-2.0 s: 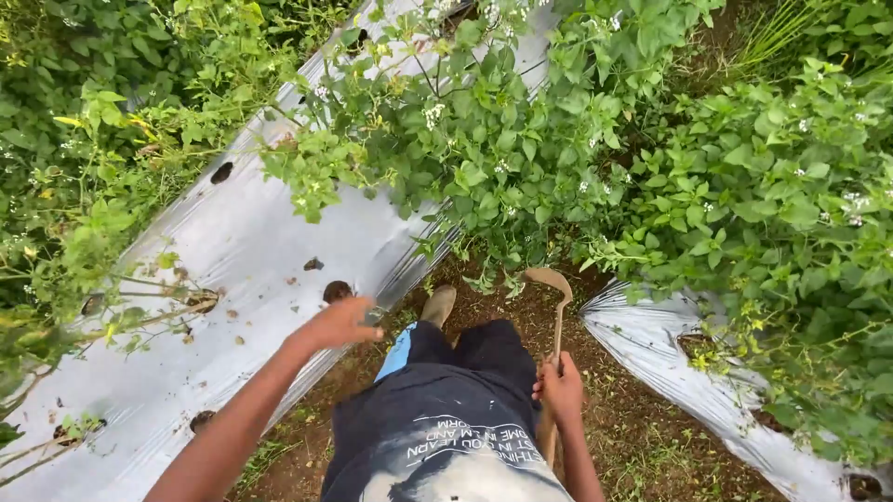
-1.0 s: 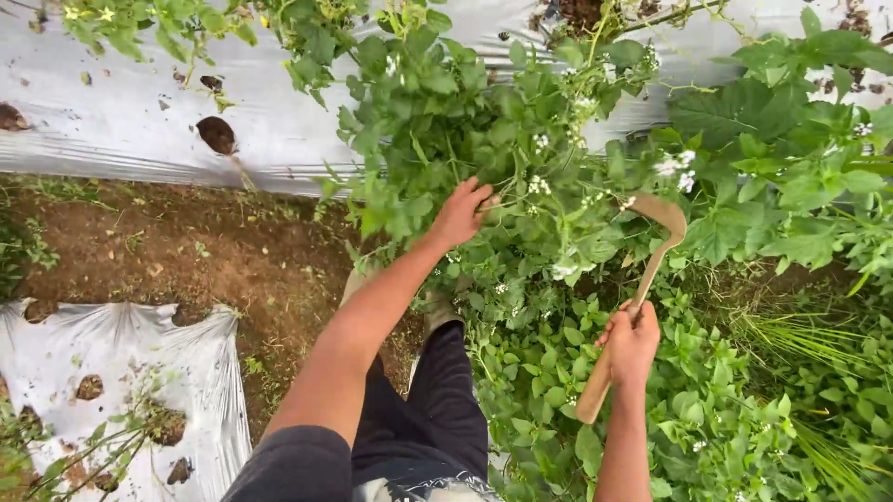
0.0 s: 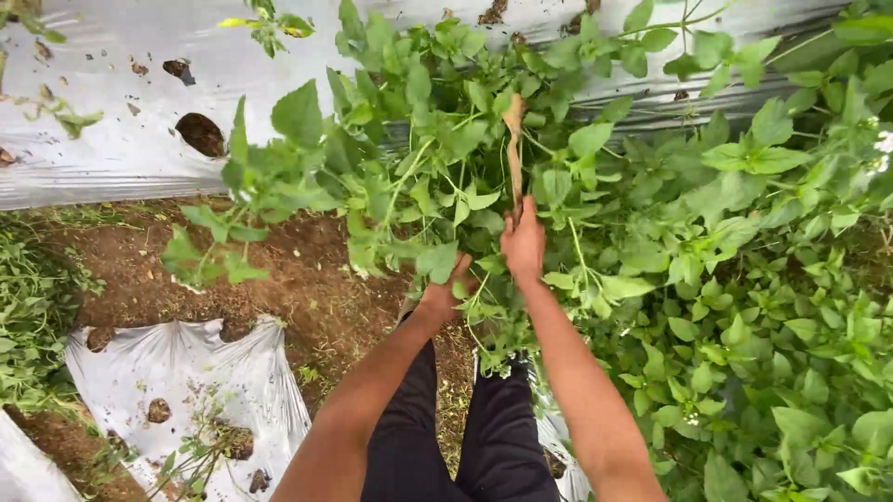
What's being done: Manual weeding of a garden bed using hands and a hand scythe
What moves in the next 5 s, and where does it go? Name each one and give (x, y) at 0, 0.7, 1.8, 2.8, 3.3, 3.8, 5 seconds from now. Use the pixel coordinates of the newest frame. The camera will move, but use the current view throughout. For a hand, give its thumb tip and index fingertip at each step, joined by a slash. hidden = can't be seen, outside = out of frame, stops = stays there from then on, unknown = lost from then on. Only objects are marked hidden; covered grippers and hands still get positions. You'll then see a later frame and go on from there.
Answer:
wooden-handled sickle: (516, 170) (487, 192) (521, 239) (562, 143) (555, 151) (557, 147) (520, 189)
leafy weed bunch with white flowers: (446, 181) (433, 199) (431, 223) (446, 216) (449, 205) (461, 162) (468, 154)
left hand: (452, 292)/(470, 279) (498, 65)/(457, 37) (500, 137)/(506, 124) (490, 139)/(469, 85) (485, 143)/(468, 96) (485, 148)/(467, 112) (485, 157)/(487, 124)
right hand: (507, 221)/(517, 207) (467, 237)/(473, 228) (485, 264)/(487, 255) (547, 183)/(545, 178) (543, 179)/(542, 186) (541, 187)/(545, 188) (504, 201)/(500, 205)

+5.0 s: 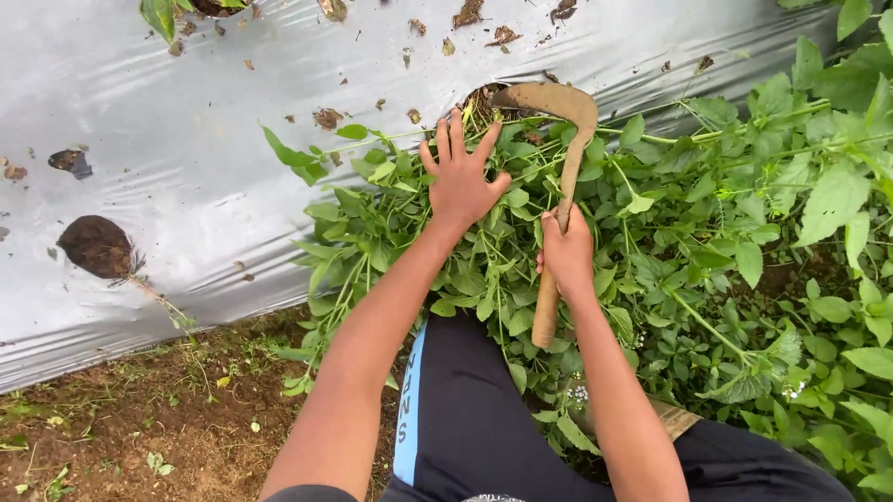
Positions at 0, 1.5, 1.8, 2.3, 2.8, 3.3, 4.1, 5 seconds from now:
wooden-handled sickle: (568, 188) (720, 149) (574, 174) (602, 140) (640, 132) (675, 128) (579, 158) (568, 174)
left hand: (501, 172)/(494, 122) (502, 170)/(506, 142) stops
right hand: (548, 215)/(544, 223) (635, 179)/(631, 179) (569, 213)/(570, 216) (582, 196)/(580, 192) (601, 188)/(596, 190) (620, 179)/(616, 180) (571, 213)/(573, 220) (576, 214)/(577, 213)

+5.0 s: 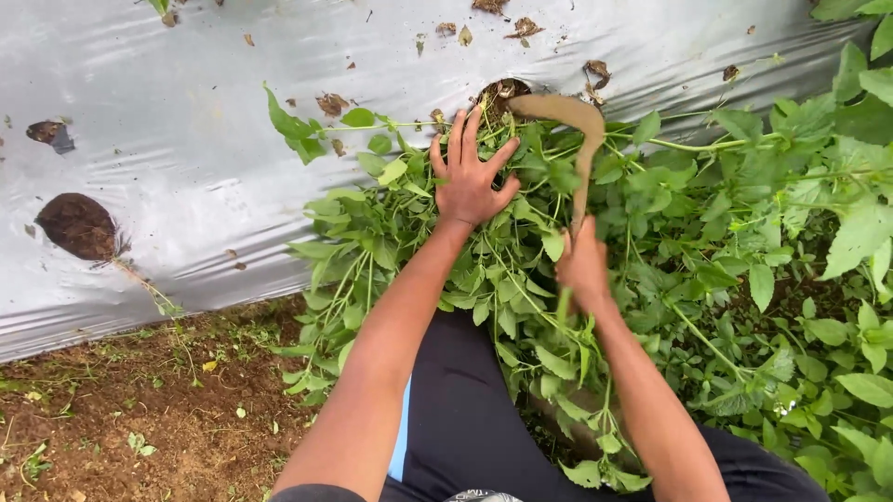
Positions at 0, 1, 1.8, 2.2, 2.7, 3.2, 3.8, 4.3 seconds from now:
wooden-handled sickle: (582, 181) (588, 176) (581, 161) (571, 161) (565, 167) (592, 159) (635, 131) (666, 126)
left hand: (511, 172)/(516, 142) (508, 175)/(513, 141) (520, 176)/(464, 118) (520, 180)/(469, 121) (524, 175)/(469, 123) stops
right hand: (587, 224)/(588, 223) (582, 229)/(589, 225) (571, 213)/(574, 222) (570, 212)/(570, 213) (567, 218)/(569, 219) (587, 215)/(581, 216) (602, 190)/(598, 194) (619, 185)/(614, 189)

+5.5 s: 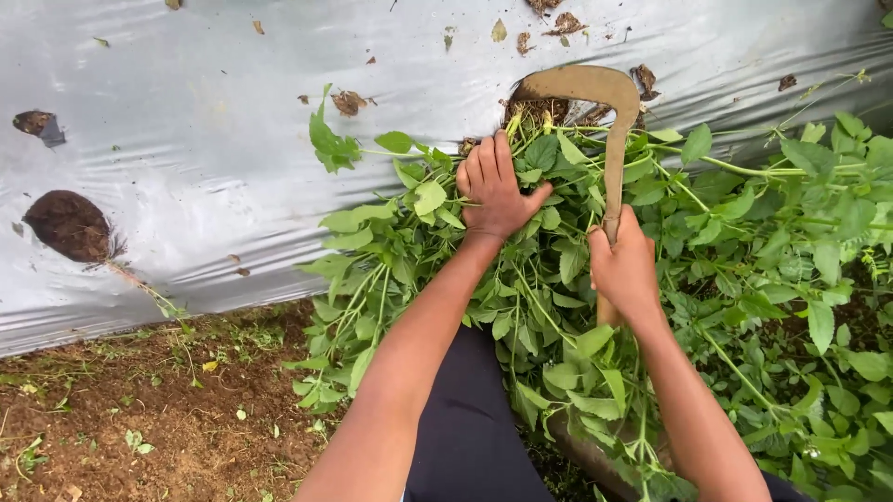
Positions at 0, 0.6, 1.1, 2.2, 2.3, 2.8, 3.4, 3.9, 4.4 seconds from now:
wooden-handled sickle: (614, 167) (609, 176) (602, 184) (764, 233) (609, 189) (820, 167) (796, 247) outside outside
leafy weed bunch with white flowers: (472, 257) (475, 255) (471, 257) (469, 259) (470, 256) (471, 261) (484, 272) (485, 279) (483, 286)
left hand: (560, 183)/(503, 138) (555, 186)/(503, 138) (558, 182)/(503, 137) (552, 183)/(500, 136) (552, 183)/(501, 136) (554, 183)/(502, 134) (624, 190)/(619, 170) (580, 213)/(560, 232) (688, 242)/(668, 207)
right hand: (600, 234)/(601, 240) (594, 239)/(593, 246) (597, 242)/(603, 237) (660, 239)/(647, 242) (596, 246)/(591, 244) (736, 211)/(747, 216) (758, 293)/(769, 305) (873, 316)/(885, 307) (860, 293)/(859, 289)

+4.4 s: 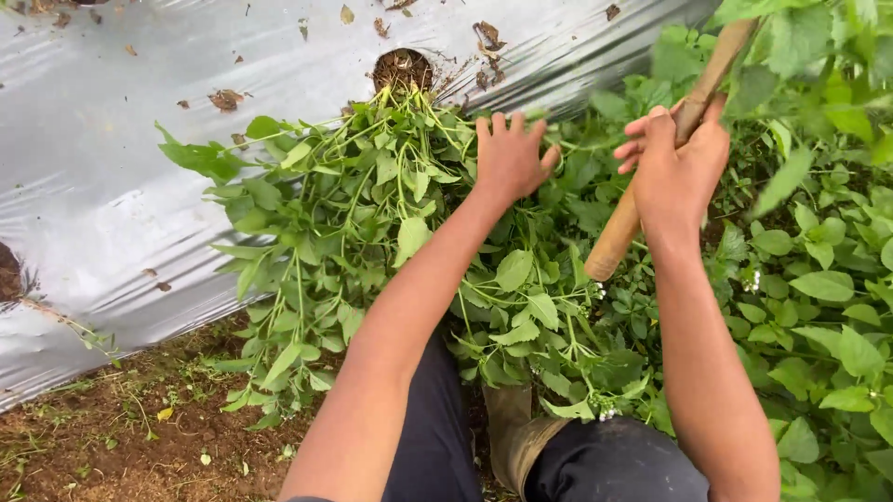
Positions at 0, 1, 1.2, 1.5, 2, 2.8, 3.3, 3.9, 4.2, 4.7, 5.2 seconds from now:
wooden-handled sickle: (709, 81) (513, 138) (642, 88) (510, 132) (524, 122) (630, 82) (568, 103) (577, 152) (584, 142) (502, 108) (505, 99)
leafy weed bunch with white flowers: (398, 237) (347, 236) (347, 230) (347, 226) (348, 229) (346, 226) (349, 228) (340, 229) (351, 239) (334, 233) (340, 239)
left hand: (561, 144)/(541, 122) (443, 234)/(441, 226) (449, 229)/(444, 223) (452, 225)/(449, 219) (455, 223)/(453, 218) (458, 221)/(457, 213) (471, 219)/(475, 202) (428, 103)/(413, 87) (483, 178)/(473, 167) (434, 135)/(412, 108) (413, 121)/(375, 99)
right hand: (663, 108)/(660, 106) (507, 189)/(504, 187) (581, 136)/(582, 135) (504, 187)/(498, 183) (504, 175)/(501, 173) (571, 115)/(572, 116) (523, 162)/(521, 159) (540, 212)/(543, 212) (551, 199)/(555, 198) (495, 160)/(496, 164) (511, 148)/(510, 150)

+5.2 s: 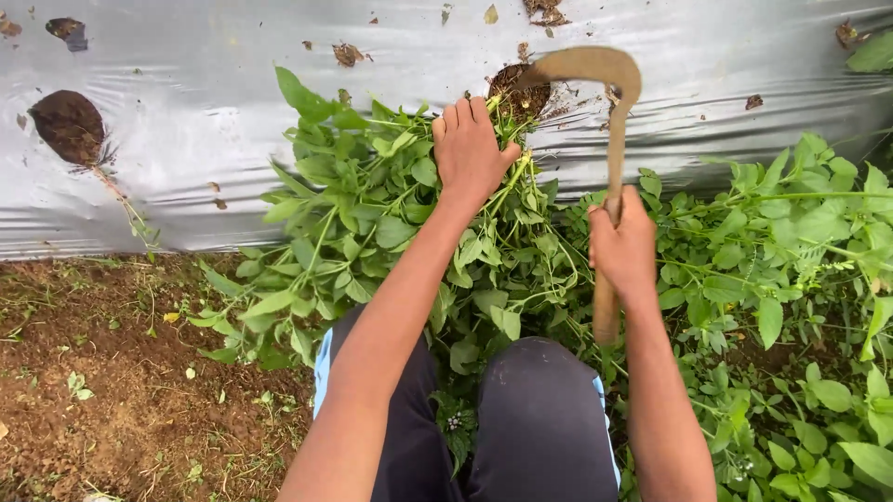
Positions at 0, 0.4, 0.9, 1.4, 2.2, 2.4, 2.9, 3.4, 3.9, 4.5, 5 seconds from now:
wooden-handled sickle: (615, 160) (593, 170) (596, 163) (588, 172) (622, 167) (679, 185) (599, 162) (601, 168) (634, 154) (683, 181) (634, 225)
leafy weed bunch with white flowers: (398, 230) (411, 237) (411, 238) (411, 244) (412, 240) (415, 240) (423, 256) stops
left hand: (512, 146)/(484, 112) (513, 148)/(484, 125) (512, 150)/(483, 128) (511, 149)/(480, 126) (511, 146)/(483, 128) (505, 135)/(485, 130) (498, 139)/(483, 132) (492, 144)/(480, 135) (490, 149)/(478, 144) (484, 152)/(476, 152) (490, 131)/(484, 134)
right hand: (601, 208)/(599, 210) (584, 223)/(584, 214) (593, 217)/(588, 213) (576, 224)/(572, 217) (594, 233)/(589, 233) (628, 242)/(627, 247) (597, 212)/(592, 212) (592, 226)/(589, 233) (617, 211)/(615, 200) (629, 230)/(626, 237) (584, 265)/(587, 273)

